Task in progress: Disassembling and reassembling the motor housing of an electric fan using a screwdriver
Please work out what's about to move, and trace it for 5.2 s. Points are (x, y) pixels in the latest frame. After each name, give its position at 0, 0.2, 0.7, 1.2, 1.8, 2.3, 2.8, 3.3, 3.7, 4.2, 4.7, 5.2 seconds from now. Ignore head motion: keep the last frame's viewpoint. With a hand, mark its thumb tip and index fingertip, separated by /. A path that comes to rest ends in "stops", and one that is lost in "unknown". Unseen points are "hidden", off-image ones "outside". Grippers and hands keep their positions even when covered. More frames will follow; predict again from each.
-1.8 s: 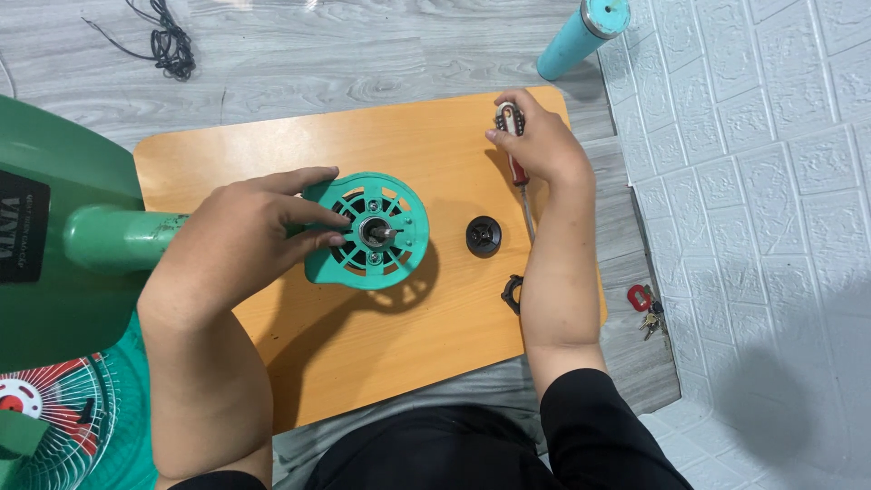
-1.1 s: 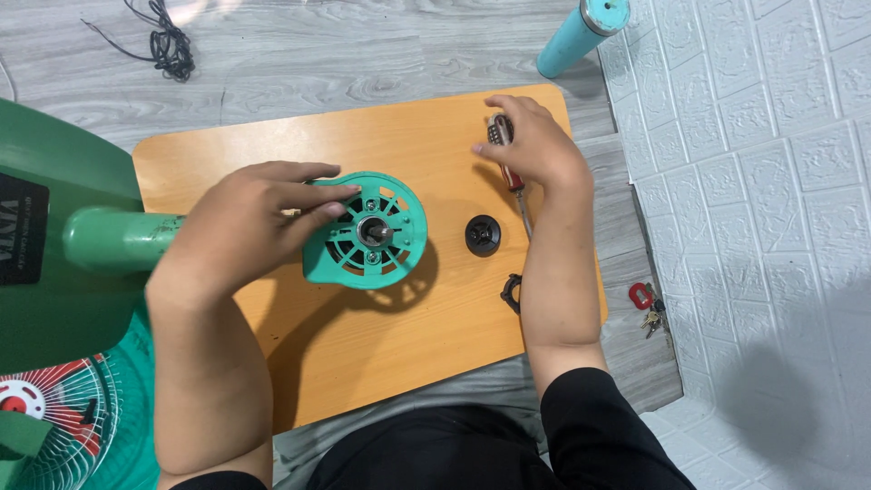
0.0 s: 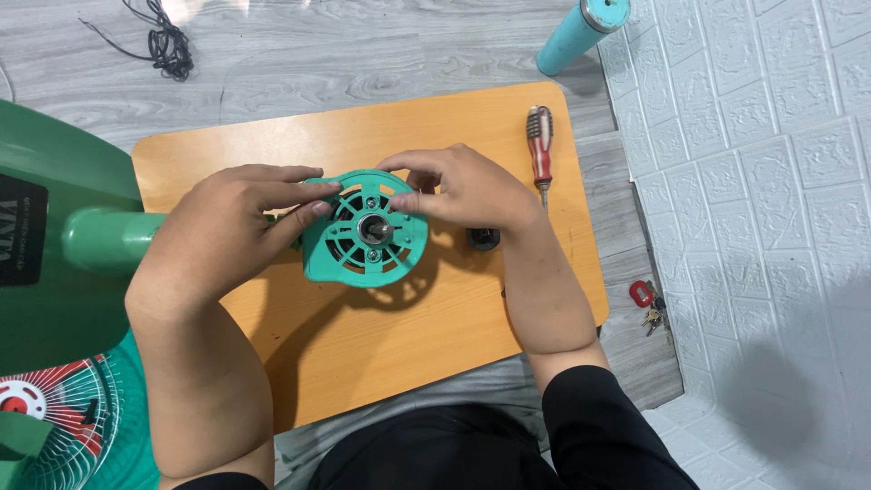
left hand: (317, 212)/(331, 188) (317, 212)/(330, 186) (312, 215)/(326, 188) (311, 221)/(320, 169) (321, 283)/(324, 161) (315, 255)/(320, 163) (309, 204)/(318, 167) (327, 223)/(321, 163) (310, 208)/(319, 163) (346, 238)/(339, 164) (341, 202)/(335, 164) (280, 179)/(297, 148)
right hand: (395, 211)/(380, 172) (418, 183)/(396, 161) (538, 139)/(562, 104) (552, 115)/(532, 76) (413, 238)/(394, 160) (431, 235)/(408, 152) (434, 217)/(414, 149) (438, 222)/(420, 156) (439, 223)/(423, 159) (442, 224)/(426, 156) (428, 235)/(407, 173) (435, 237)/(413, 169)

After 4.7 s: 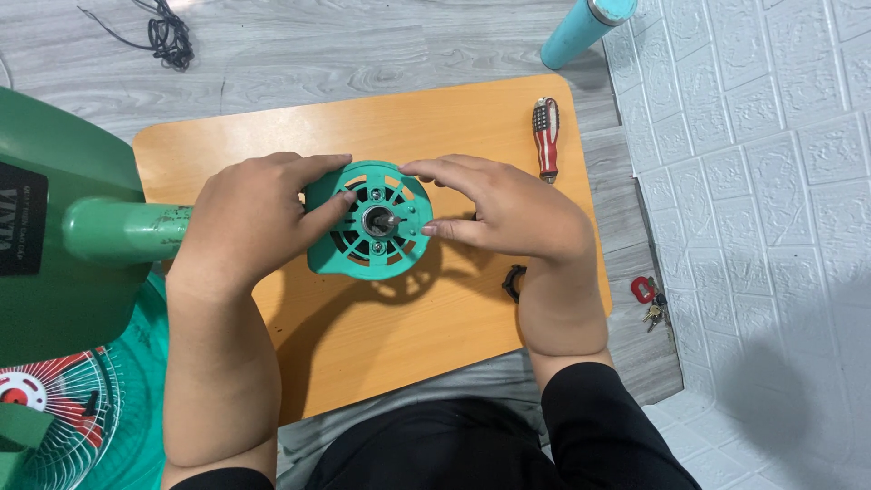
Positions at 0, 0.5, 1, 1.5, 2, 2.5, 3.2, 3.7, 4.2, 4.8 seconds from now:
green plastic motor cover: (19, 436) (19, 436) (19, 436) (19, 436) outside outside outside outside (102, 444) (378, 359)
left hand: (345, 197)/(338, 158) (282, 172)/(300, 141) (126, 289)/(112, 307) outside (10, 451)/outside outside outside outside unknown
right hand: (432, 231)/(411, 168) (440, 233)/(418, 164) (451, 265)/(426, 196) (447, 316)/(431, 261) (419, 350)/(397, 307) (449, 343)/(431, 300) (454, 346)/(433, 304) (442, 351)/(420, 313) (347, 470)/(310, 363) (412, 444)/(380, 314)

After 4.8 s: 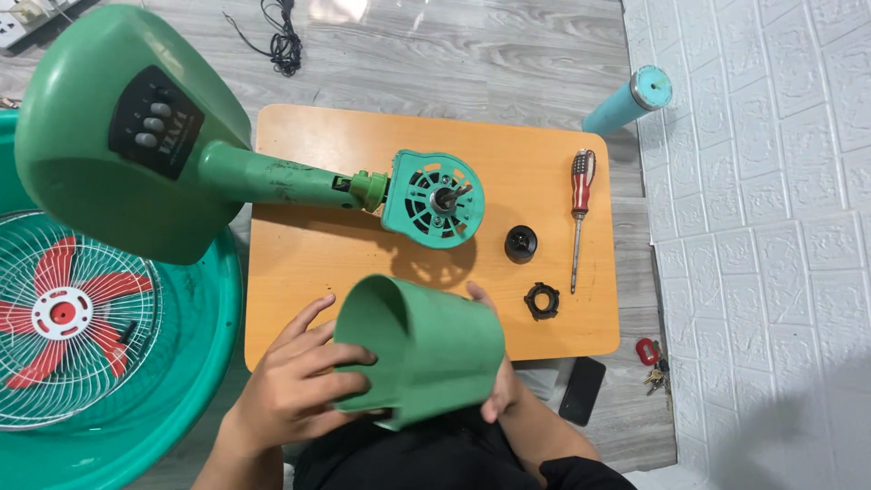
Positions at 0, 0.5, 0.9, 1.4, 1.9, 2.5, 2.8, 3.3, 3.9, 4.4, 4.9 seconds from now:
green fan body with motor: (248, 174) (248, 174) (248, 165) (220, 163) (336, 100) (409, 126) (428, 134) (439, 136) (445, 142) (443, 149) (425, 158)
green plastic motor cover: (415, 351) (457, 341) (456, 321) (443, 351) (446, 345) (443, 366) (473, 357) (659, 265) (630, 242) (600, 243) (611, 217)
left hand: (366, 406)/(359, 388) (364, 261)/(359, 203) (350, 195)/(370, 133) (340, 159)/(347, 105) (405, 81)/outside (429, 97)/(364, 55) (443, 126)/(428, 75) (411, 164)/(288, 18) (446, 110)/outside (391, 97)/outside (328, 83)/outside
right hand: (439, 428)/(429, 305) (479, 366)/(475, 285) (523, 360)/(519, 286) (550, 354)/(550, 285) (577, 327)/(586, 261) (602, 325)/(615, 266) (612, 331)/(630, 259) (642, 332)/(663, 264) (620, 328)/(685, 250) (583, 320)/(710, 253) (566, 292)/(739, 254)

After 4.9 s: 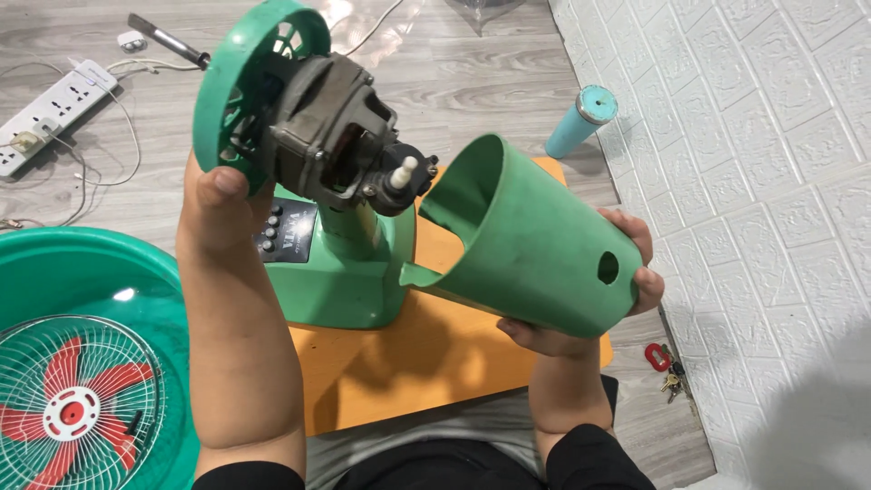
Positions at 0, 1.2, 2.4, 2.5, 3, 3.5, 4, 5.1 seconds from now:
green fan body with motor: (347, 220) (333, 276) (337, 284) (338, 284) (347, 273) (347, 270) (347, 271) (357, 275)
green plastic motor cover: (531, 242) (439, 200) (393, 175) (369, 169) (377, 157) (376, 153) (386, 159) (396, 165)
left hand: (237, 178)/(273, 76) (163, 219)/(250, 107) (169, 233)/(243, 129) (171, 236)/(239, 136) (223, 216)/(216, 154) (265, 190)/(187, 177) (216, 206)/(214, 151) (191, 245)/(281, 178)
right hand: (504, 319)/(633, 264) (427, 284)/(543, 225) (389, 269)/(478, 203) (378, 266)/(457, 202) (379, 254)/(461, 182) (372, 249)/(450, 192) (384, 254)/(459, 181) (386, 258)/(468, 208)

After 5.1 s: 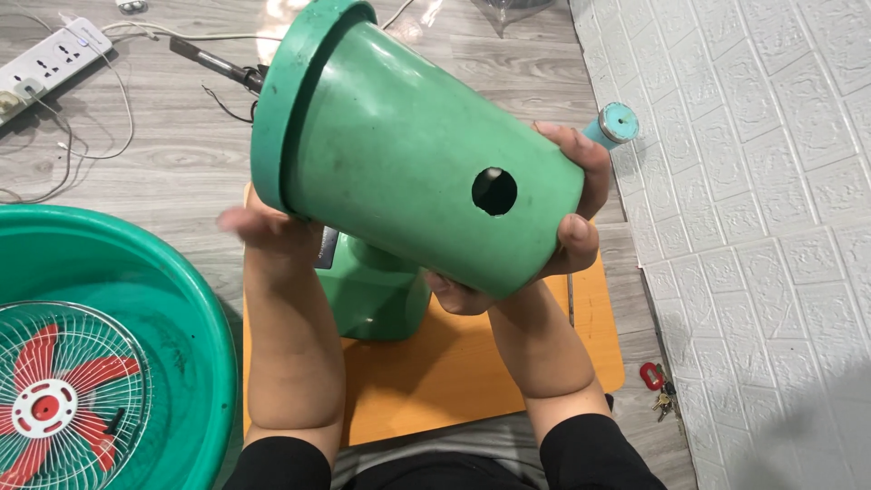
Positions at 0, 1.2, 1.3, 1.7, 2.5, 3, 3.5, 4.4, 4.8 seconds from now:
green fan body with motor: (373, 269) (381, 264) (381, 264) (382, 269) (381, 260) (374, 256) (359, 233) stops
green plastic motor cover: (429, 161) (439, 150) (437, 152) (436, 151) (442, 145) (418, 143) (388, 186) stops
small black oscillation knob: (116, 421) (116, 421) (116, 421) (116, 421) (116, 421) (116, 421) (116, 421) (114, 395) (119, 393)
left hand: (217, 228)/(316, 164) (245, 219)/(327, 155) (256, 212)/(322, 158) (263, 213)/(295, 176) (331, 192)/(291, 196) (217, 216)/(278, 160) (42, 368)/outside (115, 400)/(96, 395) (125, 395)/(116, 394)
right hand: (437, 265)/(556, 228) (435, 265)/(560, 221) (440, 264)/(568, 218) (446, 273)/(575, 222) (459, 270)/(596, 190) (476, 305)/(591, 208) (430, 395)/(444, 351) (399, 380)/(401, 355) (399, 378)/(401, 354)

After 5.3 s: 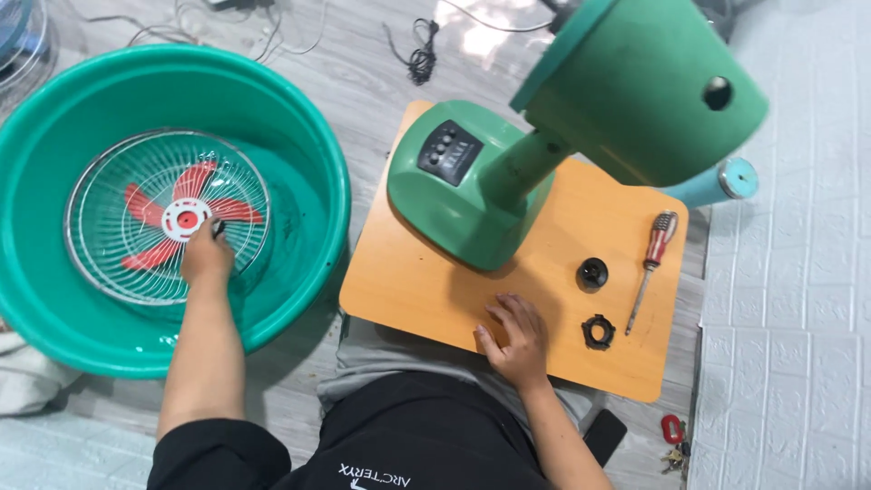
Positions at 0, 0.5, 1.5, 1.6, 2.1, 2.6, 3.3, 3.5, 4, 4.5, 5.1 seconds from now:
green plastic motor cover: (645, 90) (645, 90) (645, 90) (645, 90) (638, 55) (663, 57) (677, 58) (693, 56) (733, 65) stops
small black oscillation knob: (218, 229) (212, 235) (574, 338) (639, 311) (781, 27) (759, 35) (747, 38) (738, 39) (760, 48) stops
left hand: (223, 238)/(219, 227) (222, 237)/(211, 233) (560, 348)/(568, 299) (601, 308)/(608, 221) (665, 147)/outside (686, 161)/outside (691, 149)/outside (692, 154)/outside (662, 166)/(595, 43) (624, 155)/(539, 74) (548, 260)/(508, 207)
right hand: (477, 324)/(487, 308) (478, 330)/(491, 312) (579, 357)/(594, 337) (643, 330)/(670, 309) (757, 41)/(790, 5) (704, 47)/outside (682, 76)/(737, 5) (669, 93)/(733, 9) (642, 152)/(752, 30) (654, 139)/(753, 33) (693, 238)/(742, 206)

